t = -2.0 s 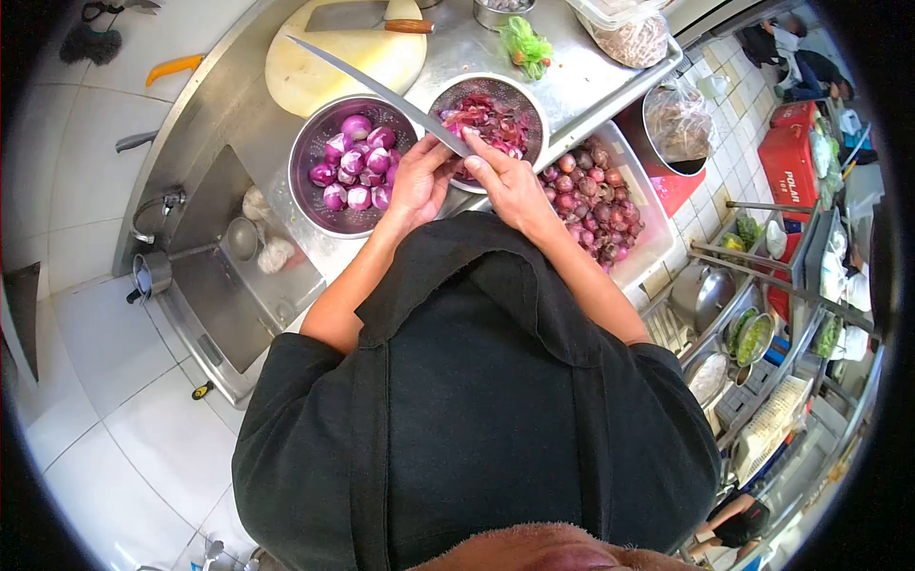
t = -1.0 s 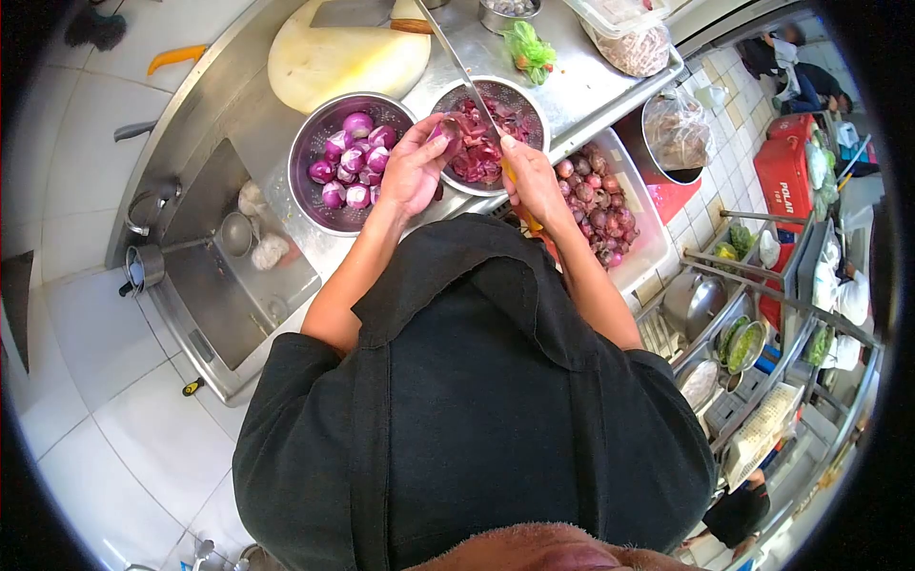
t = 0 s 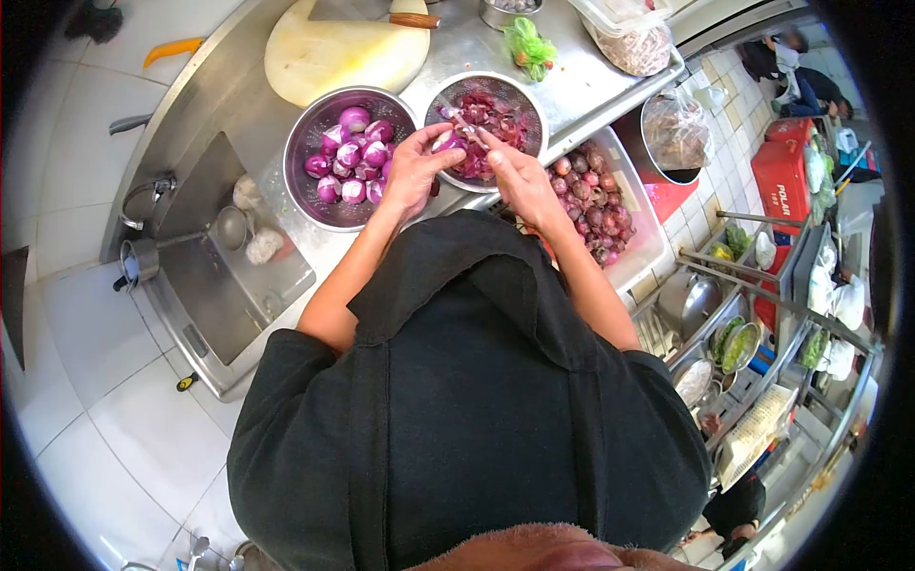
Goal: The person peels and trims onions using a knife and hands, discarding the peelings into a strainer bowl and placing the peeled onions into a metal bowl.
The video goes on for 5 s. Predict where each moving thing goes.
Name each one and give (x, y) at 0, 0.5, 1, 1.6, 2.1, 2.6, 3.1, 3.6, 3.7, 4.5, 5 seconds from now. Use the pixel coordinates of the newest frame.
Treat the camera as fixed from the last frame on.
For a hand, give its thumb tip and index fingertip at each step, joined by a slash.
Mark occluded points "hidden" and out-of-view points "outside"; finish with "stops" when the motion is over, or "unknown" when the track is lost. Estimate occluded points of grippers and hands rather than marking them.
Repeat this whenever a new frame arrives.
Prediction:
long knife with yellow handle: (450, 114) (453, 107) (453, 105) (450, 105) (458, 101) (423, 118) (486, 100) (417, 120) (412, 120) (447, 121) (488, 114)
red onion: (448, 144) (442, 143) (435, 140) (444, 150) (436, 133) (438, 138) (439, 137) (447, 141) (444, 143) (449, 154) (445, 169)
left hand: (461, 153)/(456, 128) (461, 160)/(448, 123) (448, 150)/(440, 118) (462, 165)/(453, 130) (444, 140)/(437, 116) (451, 142)/(437, 126) (445, 147)/(437, 110) (457, 155)/(448, 126) (457, 157)/(448, 129) (456, 170)/(448, 139) (446, 184)/(442, 156)
right hand: (489, 154)/(484, 140) (490, 147)/(479, 176) (487, 153)/(484, 141) (484, 147)/(474, 152) (487, 145)/(489, 135) (469, 162)/(470, 135) (507, 127)/(498, 157) (475, 158)/(473, 129) (474, 161)/(478, 136) (489, 159)/(472, 161) (507, 140)/(495, 167)

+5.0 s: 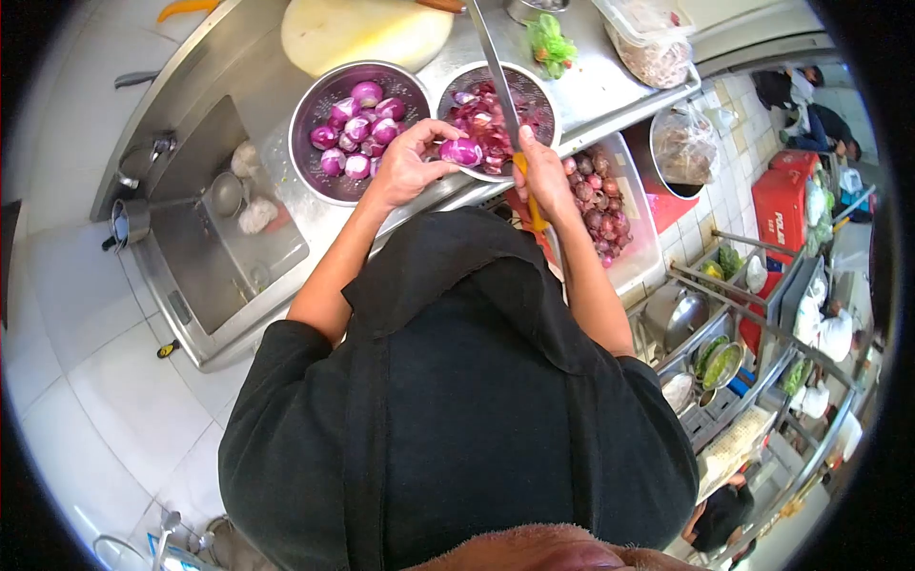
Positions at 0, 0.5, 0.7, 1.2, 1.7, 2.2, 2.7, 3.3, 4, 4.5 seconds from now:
long knife with yellow handle: (506, 103) (469, 106) (483, 114) (583, 174) (643, 246) (625, 266) (630, 265) (649, 210) (506, 116) (465, 116)
red onion: (460, 151) (358, 138) (377, 129) (419, 132) hidden hidden hidden hidden hidden hidden
red onion: hidden hidden hidden hidden hidden hidden (580, 222) (589, 174) (478, 122) (476, 132)
left hand: (458, 167)/(457, 138) (356, 144)/(352, 126) (374, 131)/(370, 114) (523, 200)/(531, 191) (561, 216)/(562, 205) (578, 226)/(576, 222) (587, 237)/(587, 218) (592, 184)/(595, 164) (494, 134)/(485, 106) (488, 142)/(487, 124)
right hand: (523, 130)/(507, 156) (487, 156)/(519, 124) (496, 157)/(531, 129) (588, 196)/(592, 179) (623, 270)/(621, 266) (610, 287)/(610, 283) (611, 286)/(611, 285) (626, 242)/(622, 245) (522, 158)/(522, 140) (506, 164)/(513, 145)

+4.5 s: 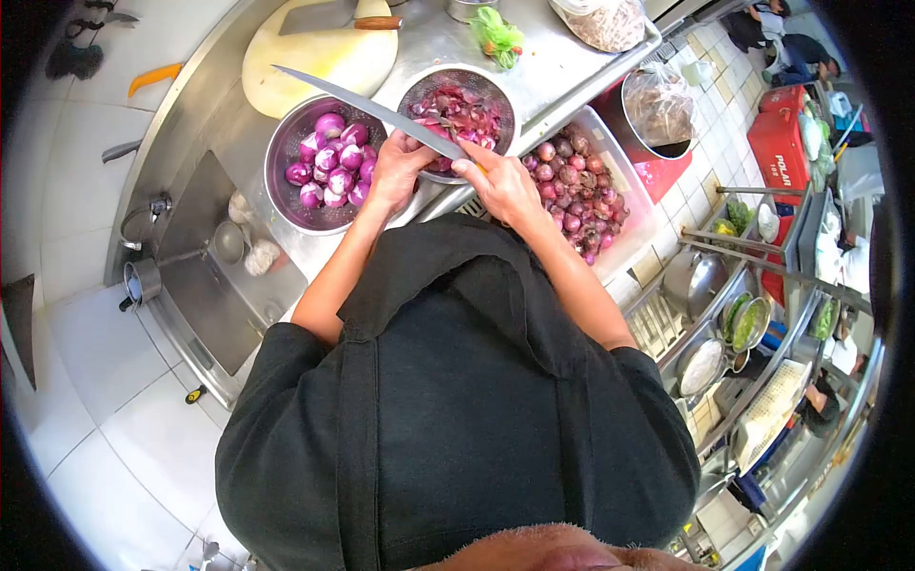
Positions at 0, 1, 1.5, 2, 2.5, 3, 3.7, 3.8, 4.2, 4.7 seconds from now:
long knife with yellow handle: (409, 127) (403, 129) (430, 133) (438, 126) (414, 127) (422, 108) (438, 77) (437, 79) (458, 68) (468, 78)
red onion: (426, 140) (421, 142) (429, 150) (414, 127) (423, 136) (429, 138) (452, 122) (448, 120) (449, 125) (430, 118)
left hand: (439, 147)/(436, 129) (435, 150)/(432, 132) (431, 159)/(430, 142) (431, 137)/(414, 109) (434, 146)/(428, 122) (453, 150)/(431, 125) (468, 135)/(461, 97) (465, 136)/(459, 98) (461, 136)/(444, 102) (422, 124)/(436, 103)
right hand: (455, 164)/(465, 144) (450, 164)/(458, 145) (474, 165)/(485, 149) (478, 163)/(479, 151) (461, 165)/(470, 148) (447, 139)/(454, 130) (472, 122)/(483, 107) (469, 122)/(478, 106) (479, 98)/(474, 141) (494, 96)/(467, 133)

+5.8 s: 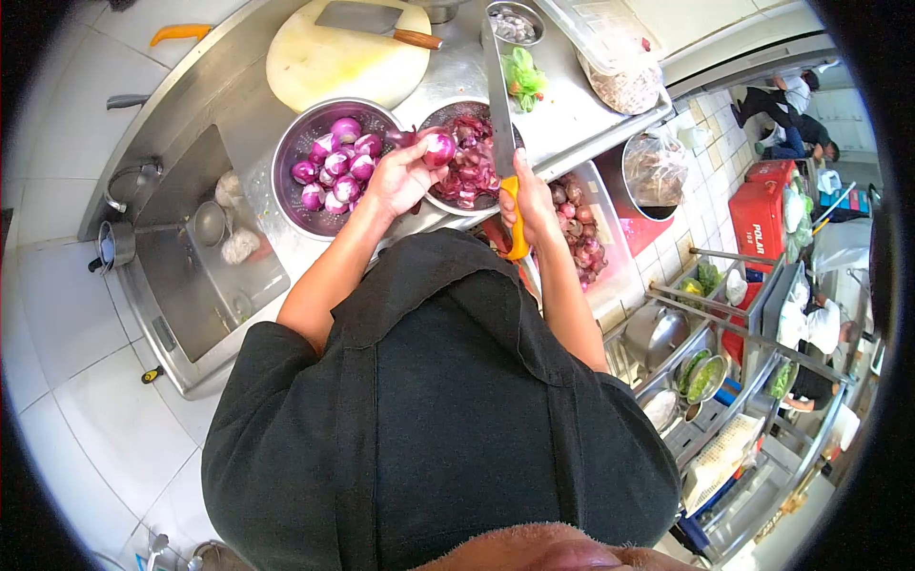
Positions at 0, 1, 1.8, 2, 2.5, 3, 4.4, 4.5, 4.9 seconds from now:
long knife with yellow handle: (502, 128) (472, 125) (455, 137) (471, 129) (490, 124) (452, 129) (461, 124) (446, 131) (486, 120)
red onion: (436, 147) (453, 172) (453, 170) (455, 172) (456, 169) (444, 156) (445, 151) (446, 152) (451, 165)
left hand: (424, 142)/(440, 131) (459, 177)/(470, 157) (462, 184)/(459, 158) (462, 187)/(462, 157) (454, 184)/(462, 152) (452, 162)/(452, 139) (448, 161)/(453, 135) (456, 160)/(457, 134) (447, 186)/(460, 139)
right hand: (520, 151)/(506, 188) (498, 164)/(494, 196) (485, 177)/(477, 171) (492, 169)/(486, 200) (507, 153)/(499, 189) (483, 163)/(467, 152) (488, 163)/(476, 149) (480, 165)/(473, 151) (506, 142)/(495, 182)

